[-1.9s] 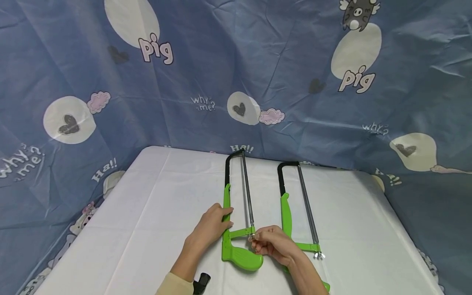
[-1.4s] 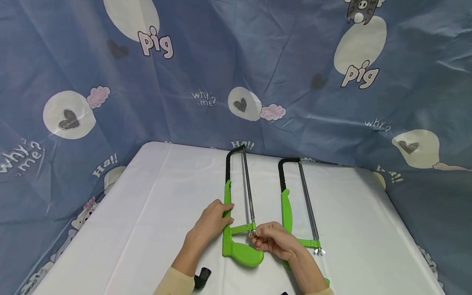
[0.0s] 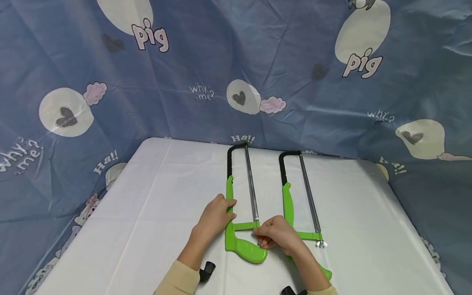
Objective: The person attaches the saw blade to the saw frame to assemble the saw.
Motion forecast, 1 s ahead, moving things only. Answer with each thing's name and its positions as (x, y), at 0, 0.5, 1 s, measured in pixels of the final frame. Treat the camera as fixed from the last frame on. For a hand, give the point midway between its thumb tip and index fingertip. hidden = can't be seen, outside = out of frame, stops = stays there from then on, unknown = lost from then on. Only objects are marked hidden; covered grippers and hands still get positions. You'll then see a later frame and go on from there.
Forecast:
right hand: (250, 236) (254, 237) (258, 215)

